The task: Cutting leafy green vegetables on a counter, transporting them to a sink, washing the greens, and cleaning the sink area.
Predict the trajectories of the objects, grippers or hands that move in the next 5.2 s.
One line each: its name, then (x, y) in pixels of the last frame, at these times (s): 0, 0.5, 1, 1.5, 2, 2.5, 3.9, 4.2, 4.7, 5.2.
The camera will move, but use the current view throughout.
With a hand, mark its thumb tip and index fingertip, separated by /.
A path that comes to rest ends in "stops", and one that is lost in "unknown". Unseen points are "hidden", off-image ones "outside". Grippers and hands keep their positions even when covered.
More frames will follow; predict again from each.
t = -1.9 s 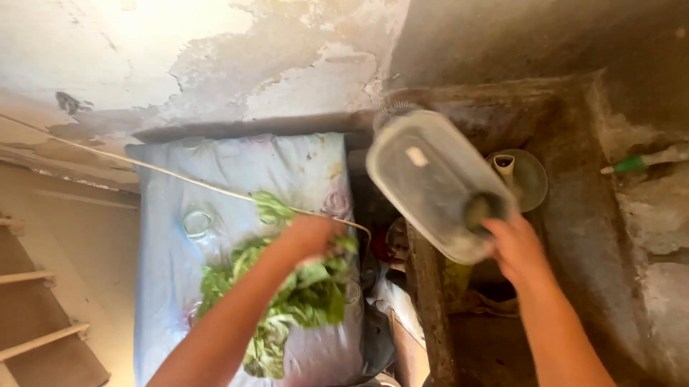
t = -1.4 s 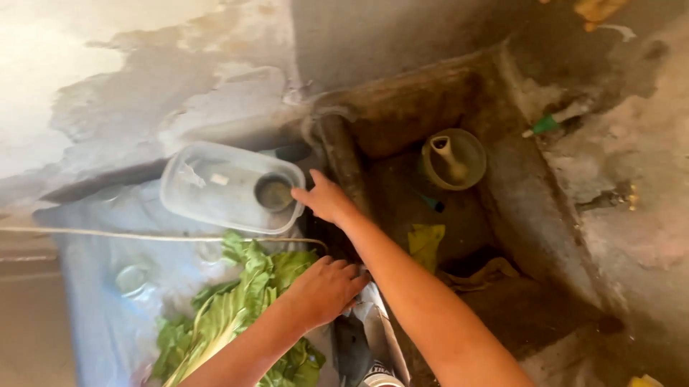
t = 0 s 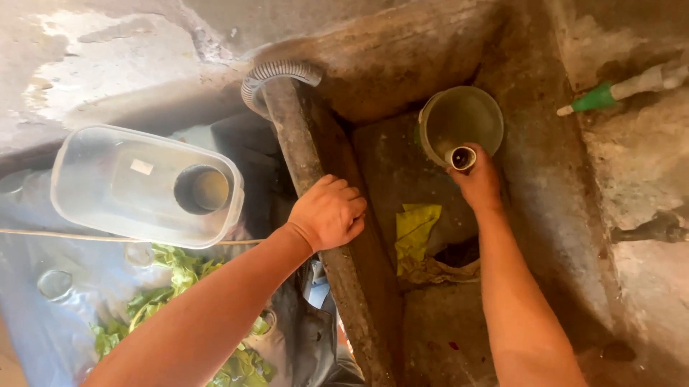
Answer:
blue tint brush: hidden hidden (470, 208) (479, 205) (470, 231) (473, 224) (227, 182) stops
cream plastic tube with yellow end: (462, 158) (463, 141) stops
yellow cloth: (415, 231) (415, 231) (415, 231) (415, 231) (415, 231) (415, 231) (387, 230) (421, 285) (422, 247) (460, 212)
beige rag: (441, 271) (441, 271) (441, 271) (441, 271) (441, 271) (441, 271) (420, 250) (436, 291) (418, 264) (436, 238)
dark rag: (458, 254) (458, 254) (458, 254) (458, 254) (458, 254) (458, 254) (420, 235) (443, 302) (454, 301) (466, 299)
right hand: (448, 171)/(465, 146) (442, 202)/(446, 185) (469, 208)/(464, 200) (469, 204)/(468, 199) (468, 231)/(465, 227) (468, 223)/(468, 215) (393, 237)/(400, 224) (430, 275)/(428, 263) (429, 248)/(431, 243) (422, 248)/(446, 209)

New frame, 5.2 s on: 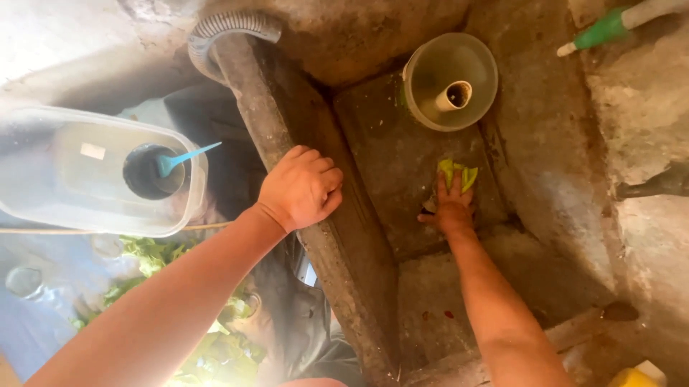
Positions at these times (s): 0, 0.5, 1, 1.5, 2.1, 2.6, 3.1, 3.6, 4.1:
yellow cloth: (458, 175) hidden hidden hidden hidden hidden hidden outside outside
beige rag: (433, 204) (454, 258) (442, 272) (447, 253) (479, 285) (474, 293) (573, 319) (615, 364) (621, 382)
dark rag: (466, 266) (478, 264) hidden hidden (487, 297) (529, 319) (583, 347) outside hidden
left hand: (342, 191)/(324, 191) (345, 188)/(325, 189) (348, 188)/(328, 188) (347, 188)/(327, 189) (350, 185)/(332, 185) (350, 184)/(333, 185) (353, 184)/(338, 187) (352, 184)/(339, 184) (351, 191)/(334, 190)
right hand: (418, 216)/(443, 173) (437, 247)/(448, 238) (429, 287)/(438, 251) (448, 254)/(450, 241) (473, 303)/(482, 262) (472, 298)/(475, 270) (566, 313)/(573, 290) (588, 359)/(635, 331) (438, 136)/(466, 101)

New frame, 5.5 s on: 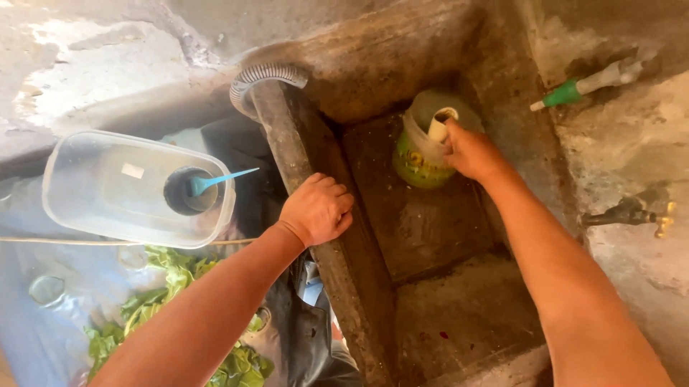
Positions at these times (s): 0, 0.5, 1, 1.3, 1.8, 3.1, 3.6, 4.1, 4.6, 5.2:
cream plastic tube with yellow end: (441, 125) (417, 213) (424, 237) (431, 236) (470, 216) (467, 295) (479, 287) (553, 228) (552, 237) (229, 289)
plastic bucket with green label: (433, 142) (429, 236) (459, 272) (478, 272) (486, 276) (463, 291) (462, 300) (514, 259) (503, 279) (262, 243)
small orange-brown sponge: hidden (393, 175) (393, 175) (393, 175) (393, 175) (387, 152) (426, 216) (476, 296) outside outside
left hand: (352, 212)/(338, 212) (353, 211)/(339, 212) (352, 211)/(338, 213) (351, 211)/(338, 212) (353, 211)/(340, 213) (384, 167)/(386, 166) (396, 218)/(391, 210) (512, 379)/(508, 373) (425, 354)/(441, 335) (145, 270)/(247, 269)
right hand: (444, 164)/(446, 138) (443, 242)/(426, 222) (420, 257)/(439, 245) (424, 255)/(443, 242) (456, 225)/(471, 226) (452, 320)/(477, 317) (467, 305)/(492, 306) (527, 248)/(562, 246) (532, 252)/(564, 245) outside/(226, 358)

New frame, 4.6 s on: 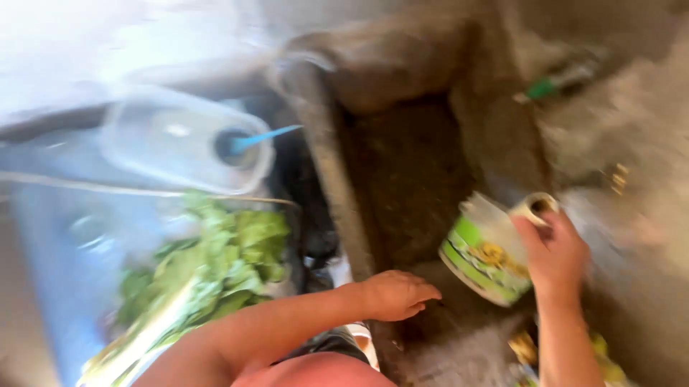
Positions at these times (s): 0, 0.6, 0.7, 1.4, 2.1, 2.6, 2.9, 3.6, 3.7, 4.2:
cream plastic tube with yellow end: (532, 212) (298, 191) (217, 188) (141, 158) (148, 184) (139, 192) (139, 192) hidden hidden hidden
plastic bucket with green label: (491, 250) (322, 162) (241, 149) (143, 123) (171, 137) (160, 148) stops
left hand: (426, 307)/(439, 293) (226, 180)/(292, 202) (182, 180)/(220, 180) (75, 158)/(74, 138) (98, 159)/(114, 159) (62, 186)/(81, 174) (60, 232)/(35, 216) (374, 178)/(359, 175) stops
right hand: (516, 218)/(541, 214) (282, 255)/(304, 228) (215, 252)/(228, 218) (169, 184)/(151, 156) (280, 231)/(275, 203) (301, 258)/(296, 230) (361, 248)/(358, 232) (420, 186)/(428, 175) (430, 177)/(440, 163) (438, 175)/(442, 168)

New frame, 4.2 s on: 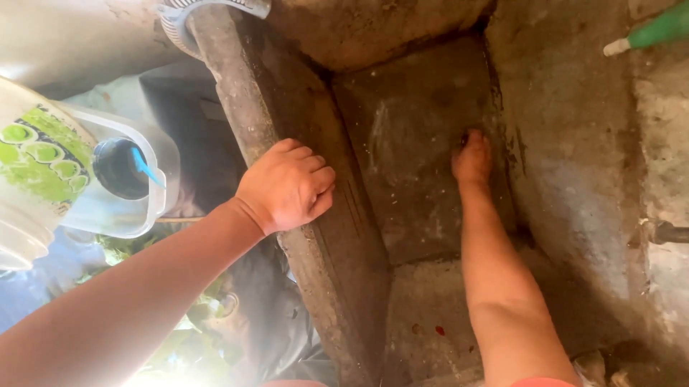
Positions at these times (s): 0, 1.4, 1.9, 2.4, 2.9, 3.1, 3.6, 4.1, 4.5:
right hand: (460, 150)/(468, 139) (461, 152)/(464, 145) (418, 117)/(446, 99) (372, 171)/(362, 147) (403, 114)/(424, 93) (358, 128)/(358, 101) (453, 175)/(452, 155) (462, 149)/(467, 141) (471, 143)/(468, 142)

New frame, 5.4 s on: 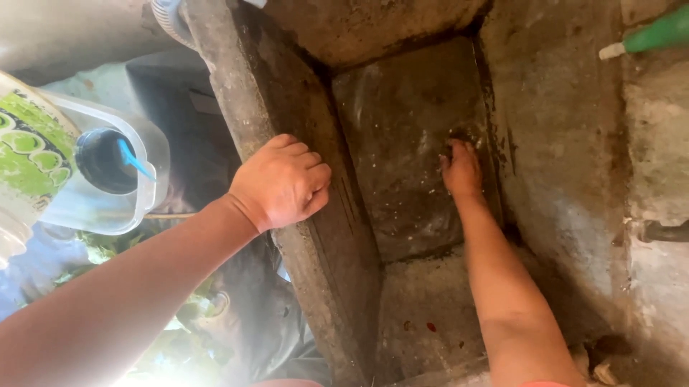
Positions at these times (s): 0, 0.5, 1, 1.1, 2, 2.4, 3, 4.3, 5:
right hand: (444, 155)/(452, 140) (434, 160)/(450, 139) (356, 151)/(346, 129) (352, 127)/(343, 102) (388, 218)/(376, 194) (403, 199)/(407, 175) (467, 201)/(477, 191) (386, 81)/(406, 60) (455, 189)/(448, 164)

